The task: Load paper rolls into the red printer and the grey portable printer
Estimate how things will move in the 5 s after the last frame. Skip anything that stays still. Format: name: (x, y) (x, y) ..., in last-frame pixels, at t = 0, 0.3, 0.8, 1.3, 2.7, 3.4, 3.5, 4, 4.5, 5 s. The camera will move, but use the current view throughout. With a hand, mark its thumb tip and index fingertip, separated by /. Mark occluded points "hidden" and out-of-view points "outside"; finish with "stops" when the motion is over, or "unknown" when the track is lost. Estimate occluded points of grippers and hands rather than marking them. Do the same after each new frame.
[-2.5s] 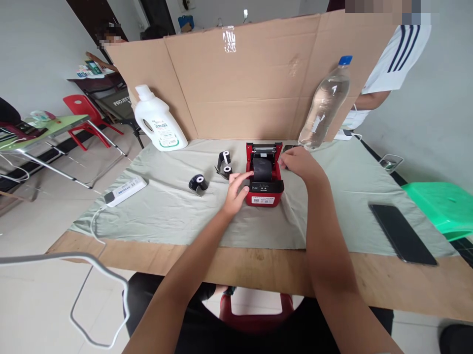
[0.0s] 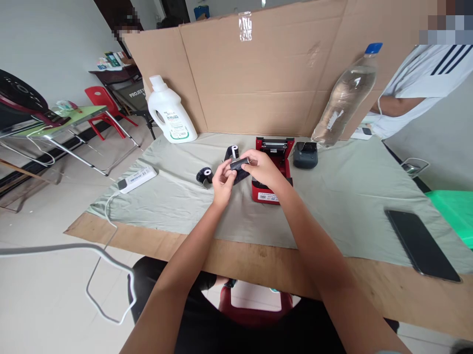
black paper roll: (239, 164) (237, 165) (235, 164) (198, 153) (214, 158) stops
black paper roll: (205, 176) (205, 176) (205, 176) (205, 176) (208, 172) (258, 157) (269, 158) (271, 169) (273, 172) hidden
left hand: (235, 170)/(233, 161) (235, 170)/(232, 162) (234, 169)/(231, 161) (200, 155)/(196, 149) (211, 168)/(206, 164) (244, 160)/(239, 163) (251, 172)/(245, 166) (262, 190)/(266, 189) stops
right hand: (243, 166)/(240, 162) (243, 167)/(239, 162) (240, 166)/(235, 160) (198, 229)/(191, 223) (221, 193)/(218, 184) (263, 162)/(256, 156) (270, 161)/(265, 156) (276, 171)/(271, 167) (284, 140)/(280, 140) (281, 172)/(276, 174)

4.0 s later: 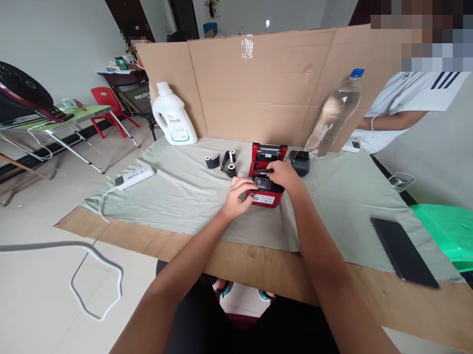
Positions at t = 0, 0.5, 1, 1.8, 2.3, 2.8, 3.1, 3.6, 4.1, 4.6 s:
red printer: (268, 183) (267, 182) (266, 182) (266, 181) (267, 161) (268, 154) stops
grey portable printer: (299, 162) (299, 162) (299, 162) (299, 162) (299, 162) (299, 162) (293, 161) (292, 171) (266, 192) (266, 196)
left hand: (255, 191)/(258, 191) (255, 192)/(260, 192) (256, 192)/(260, 193) (259, 190)/(247, 170) (265, 177)/(255, 150) (268, 161)/(262, 145) (266, 175)/(251, 156) (254, 197)/(251, 181) (254, 200)/(257, 184) (252, 199)/(259, 191)
right hand: (270, 176)/(266, 172) (277, 147)/(274, 146) (274, 177)/(269, 178) (272, 176)/(278, 157) (267, 179)/(280, 153) (270, 163)/(277, 146) (287, 158)/(303, 145) (282, 181)/(310, 165) (256, 202)/(283, 182) (256, 207)/(280, 192)

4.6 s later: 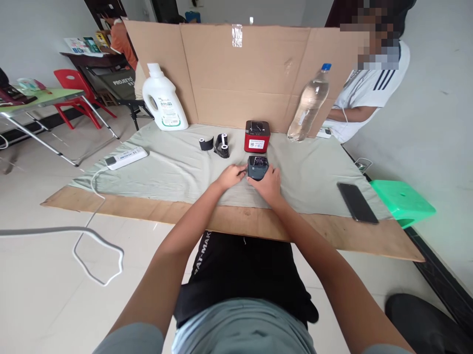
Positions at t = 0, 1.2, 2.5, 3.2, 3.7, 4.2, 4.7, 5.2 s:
grey portable printer: (257, 168) (258, 166) (259, 162) (257, 159) (258, 159) (258, 150) stops
black paper roll: hidden hidden hidden (258, 162) (257, 162) (253, 146) (230, 149) (207, 151)
left hand: (245, 173)/(251, 167) (245, 176)/(249, 162) (245, 174)/(251, 160) (241, 173)/(254, 166) (242, 172)/(254, 166) (243, 158)/(245, 156) (232, 152)/(226, 158) (209, 153)/(204, 156)

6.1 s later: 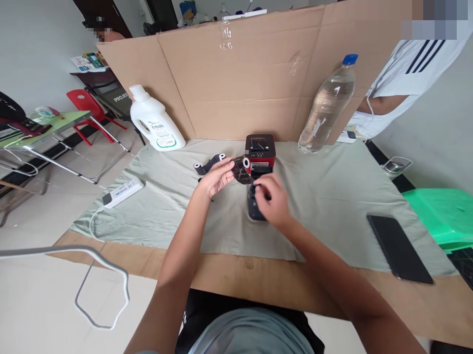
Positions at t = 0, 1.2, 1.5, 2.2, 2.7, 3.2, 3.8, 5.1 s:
black paper roll: (242, 166) (256, 192) (258, 192) (259, 190) (261, 188) (262, 192) (261, 193) hidden
left hand: (238, 165)/(239, 161) (256, 202)/(254, 191) (254, 199)/(254, 187) (256, 197)/(257, 187) (257, 197)/(250, 190) (256, 207)/(259, 202) (264, 214)/(266, 212) (258, 200)/(253, 184)
right hand: (257, 192)/(249, 189) (261, 182)/(262, 186) (262, 179)/(263, 182) (265, 181)/(264, 180) (262, 185)/(258, 179) (262, 193)/(252, 177) (263, 191)/(261, 190) (261, 196)/(259, 182)

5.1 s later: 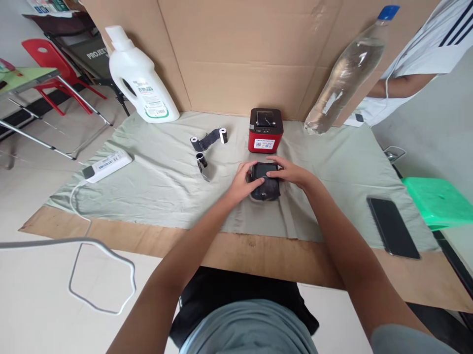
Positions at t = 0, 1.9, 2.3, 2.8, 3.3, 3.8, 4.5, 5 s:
red printer: (265, 131) (265, 130) (264, 140) (257, 161) (262, 163) stops
grey portable printer: (264, 182) (299, 139) stops
left hand: (263, 178)/(257, 162) (259, 142)/(250, 124) (251, 163)/(246, 144) (241, 181)/(240, 162) (242, 184)/(242, 167) (237, 181)/(248, 168) stops
right hand: (266, 174)/(264, 160) (263, 145)/(281, 126) (263, 163)/(279, 139) (256, 182)/(275, 160) (259, 186)/(279, 162) (259, 186)/(282, 161) (261, 187)/(276, 167) (270, 176)/(275, 165)

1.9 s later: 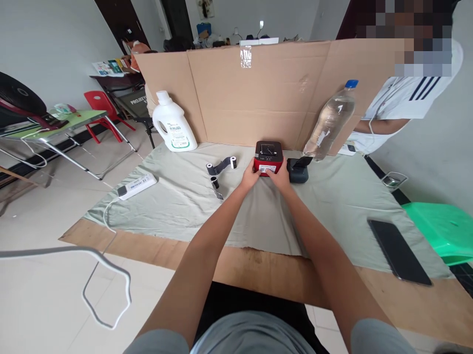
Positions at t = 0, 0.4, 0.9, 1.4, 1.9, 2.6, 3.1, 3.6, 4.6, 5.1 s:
red printer: (268, 158) (267, 167) (262, 183) (266, 185) stops
left hand: (263, 167)/(256, 153) (257, 185)/(252, 169) (248, 201)/(247, 184) (249, 203)/(249, 188) (245, 200)/(254, 189) (245, 196)/(255, 191) (244, 198)/(254, 191) (245, 198)/(254, 191) (245, 198)/(254, 191) (241, 192)/(248, 188)
right hand: (267, 170)/(282, 155) (267, 185)/(280, 165) (261, 202)/(277, 183) (264, 205)/(281, 185) (264, 205)/(283, 183) (265, 205)/(278, 189) (273, 196)/(277, 187) (272, 182)/(274, 185) (275, 182)/(272, 181) (276, 172)/(267, 164)

